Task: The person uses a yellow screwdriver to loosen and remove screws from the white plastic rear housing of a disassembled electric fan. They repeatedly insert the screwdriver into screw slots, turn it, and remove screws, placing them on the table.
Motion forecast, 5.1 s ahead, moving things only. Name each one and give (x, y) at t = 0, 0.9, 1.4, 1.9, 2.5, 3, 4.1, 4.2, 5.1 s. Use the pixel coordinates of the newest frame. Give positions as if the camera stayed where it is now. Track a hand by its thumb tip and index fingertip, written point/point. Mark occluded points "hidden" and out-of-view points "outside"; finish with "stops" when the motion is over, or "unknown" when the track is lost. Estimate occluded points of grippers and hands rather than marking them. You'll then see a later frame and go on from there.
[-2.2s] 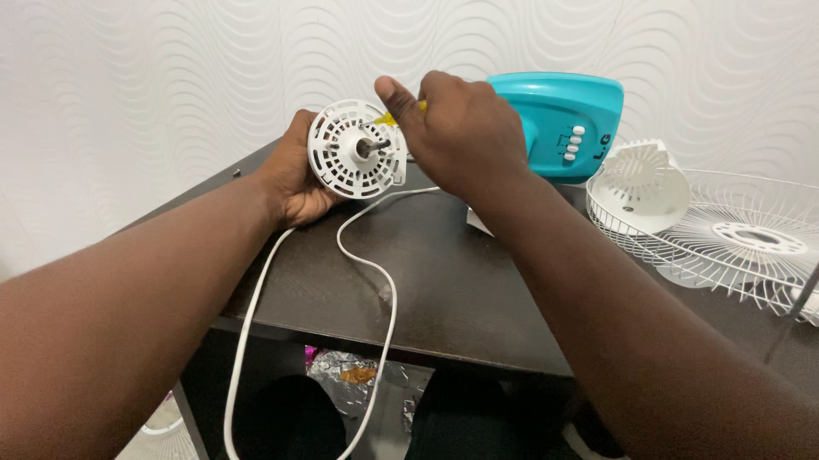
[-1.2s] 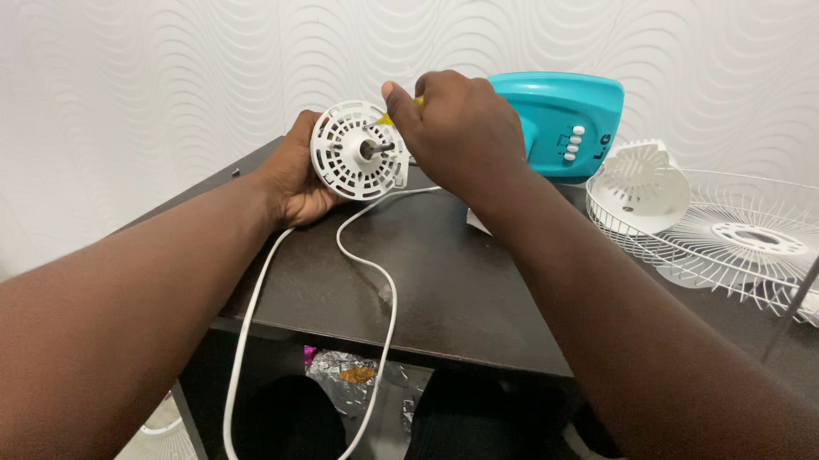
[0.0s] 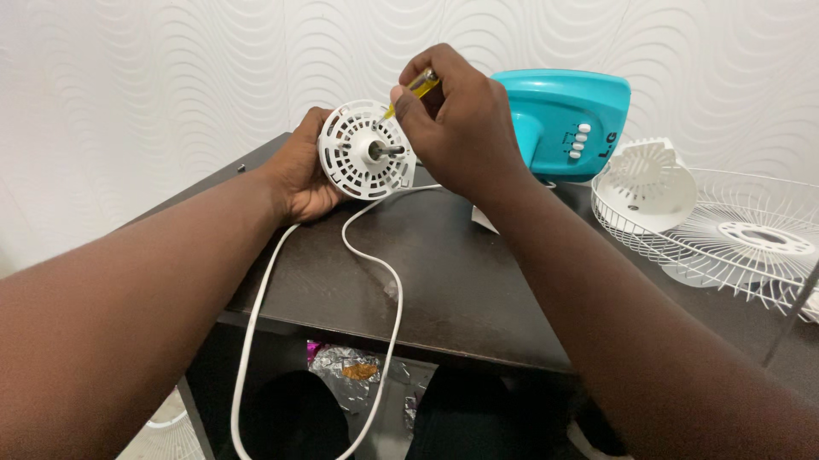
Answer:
fan motor with white round housing: (366, 149) (366, 149) (364, 147) (364, 143) (362, 136) (367, 138) (382, 145) stops
yellow screwdriver: (407, 97) (407, 112) (419, 113) (449, 114) (436, 195) (419, 201) stops
small metal screw: hidden hidden hidden hidden hidden hidden (235, 186) (235, 186) (288, 127)
left hand: (339, 114)/(383, 132) (341, 113)/(381, 129) (340, 114)/(379, 131) (340, 107)/(383, 131) (338, 92)/(372, 120) (340, 98)/(377, 126) (245, 159)/(232, 162) (244, 170)/(233, 171) (294, 120)/(291, 125)
right hand: (394, 91)/(410, 82) (409, 97)/(444, 129) (398, 102)/(421, 91) (482, 52)/(476, 95) (419, 133)/(395, 167) (414, 135)/(393, 156) (418, 153)/(406, 150) stops

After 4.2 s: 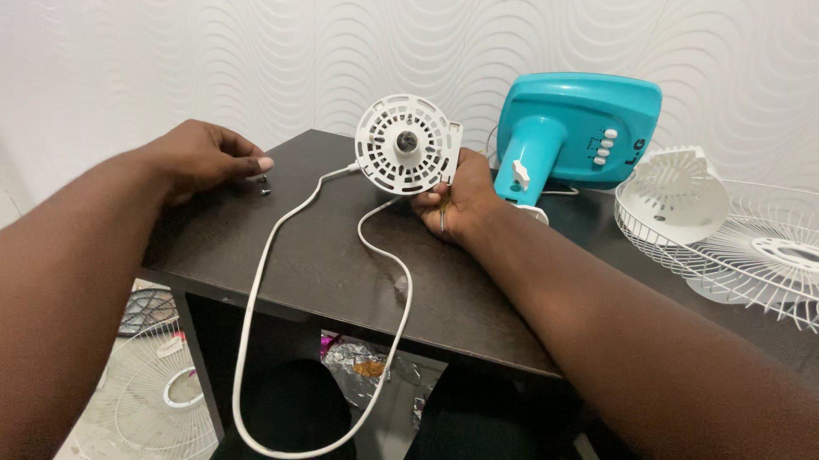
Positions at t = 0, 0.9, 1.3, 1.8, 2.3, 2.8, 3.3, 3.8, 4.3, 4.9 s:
small metal screw: (262, 180) (316, 125) (378, 124) (370, 136) (368, 128) (363, 124) (366, 123) (377, 137) stops
left hand: (271, 165)/(261, 166) (322, 118)/(319, 123) (379, 121)/(381, 125) (371, 129)/(373, 133) (367, 122)/(368, 127) (362, 117)/(361, 123) (366, 114)/(367, 116) (377, 133)/(373, 133) (374, 131)/(367, 129) (374, 134)/(357, 118)
right hand: (442, 155)/(430, 152) (442, 155)/(431, 152) (444, 156)/(432, 150) (443, 157)/(437, 152) (447, 156)/(431, 156) (471, 114)/(417, 160) (425, 132)/(416, 152) stops

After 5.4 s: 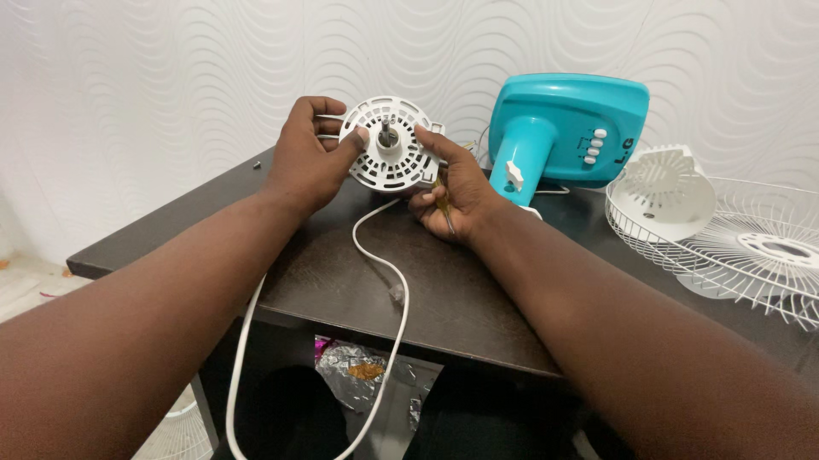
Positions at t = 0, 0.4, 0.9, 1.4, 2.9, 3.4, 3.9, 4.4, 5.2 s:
fan motor with white round housing: (389, 144) (393, 141) (397, 137) (394, 140) (377, 130) (380, 127) (381, 130) (388, 134) (387, 133)
yellow screwdriver: (443, 202) (445, 201) (443, 201) (444, 202) (464, 122) (379, 139) (381, 139) (390, 144) (390, 142)
left hand: (364, 134)/(341, 109) (373, 137)/(346, 110) (400, 165)/(362, 110) (405, 168)/(391, 111) (390, 147)/(362, 123) (379, 151)/(364, 120) (386, 163)/(370, 120) (392, 191)/(377, 111) (397, 186)/(382, 111)
right hand: (418, 127)/(402, 150) (424, 125)/(408, 147) (430, 123)/(403, 142) (424, 123)/(403, 144) (425, 108)/(445, 121) (364, 135)/(362, 118) (366, 138)/(372, 135) (375, 141)/(385, 136) (376, 140)/(385, 131)

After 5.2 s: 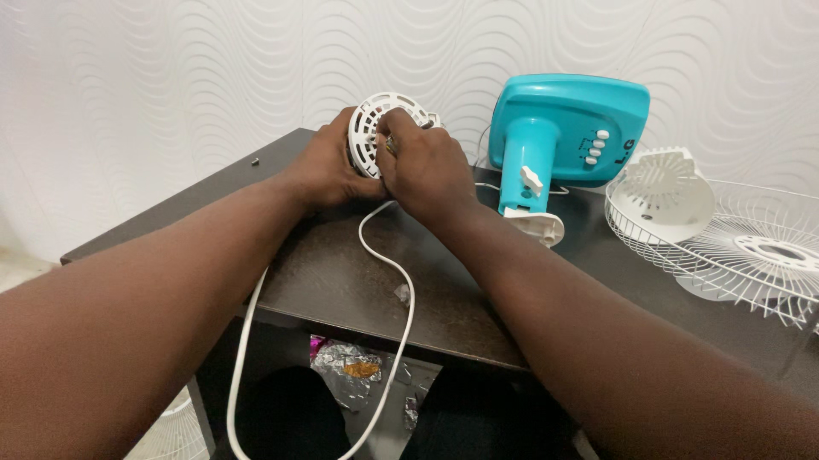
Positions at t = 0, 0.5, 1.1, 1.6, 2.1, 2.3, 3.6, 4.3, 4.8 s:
yellow screwdriver: (390, 143) (389, 139) (391, 141) (392, 140) (433, 130) (424, 156) (412, 117) (409, 104) (406, 117)
right hand: (377, 141)/(385, 132) (380, 135)/(384, 129) (378, 141)/(381, 133) (379, 138)/(383, 129) (404, 120)/(399, 127) (439, 84)/(434, 109) (392, 119)/(414, 100) (381, 113)/(415, 106) (398, 104)/(436, 113)

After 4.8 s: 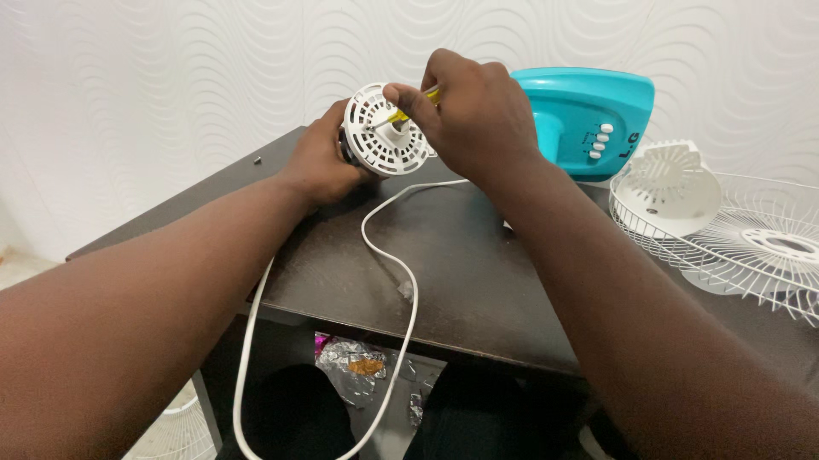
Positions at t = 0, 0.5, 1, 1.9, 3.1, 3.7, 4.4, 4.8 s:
yellow screwdriver: (407, 110) (406, 112) (408, 113) (399, 126) (390, 127) (405, 122) (405, 118) (384, 129)
right hand: (399, 97)/(438, 105) (400, 106)/(430, 95) (398, 118)/(425, 103) (407, 118)/(441, 134) (396, 118)/(424, 118) (396, 130)/(413, 106) (396, 128)/(412, 113) (391, 125)/(413, 121)

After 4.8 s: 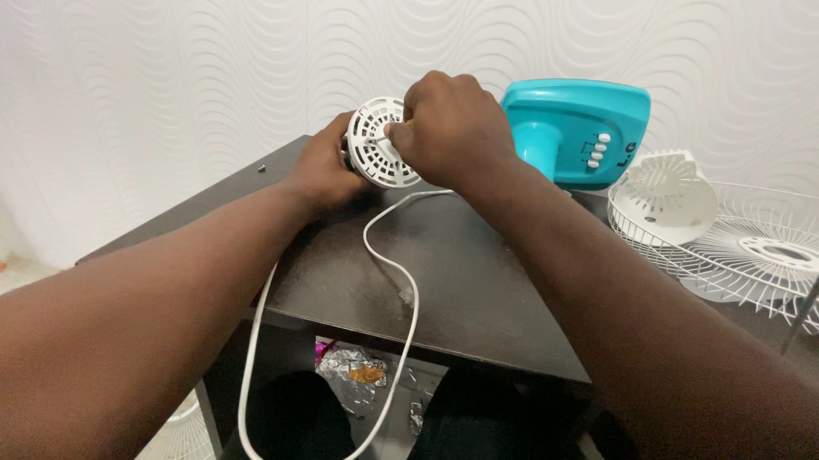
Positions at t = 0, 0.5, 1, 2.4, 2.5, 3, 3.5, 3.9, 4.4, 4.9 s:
yellow screwdriver: (386, 138) (385, 143) (381, 141) (479, 86) (480, 111) (476, 153) (474, 153) (477, 154) (483, 154) (484, 156)
left hand: (387, 183)/(370, 120) (388, 181)/(372, 121) (387, 182)/(371, 120) (381, 181)/(369, 115) (379, 181)/(365, 117) (380, 185)/(372, 115) (380, 178)/(371, 122) (381, 175)/(373, 126) (377, 175)/(371, 143) (321, 147)/(315, 128)
right hand: (393, 134)/(415, 130) (390, 136)/(421, 137) (385, 137)/(407, 135) (440, 99)/(467, 128) (444, 127)/(457, 145) (441, 144)/(430, 148) (439, 145)/(429, 148) (445, 136)/(426, 143) (453, 143)/(434, 146) (457, 147)/(440, 145)

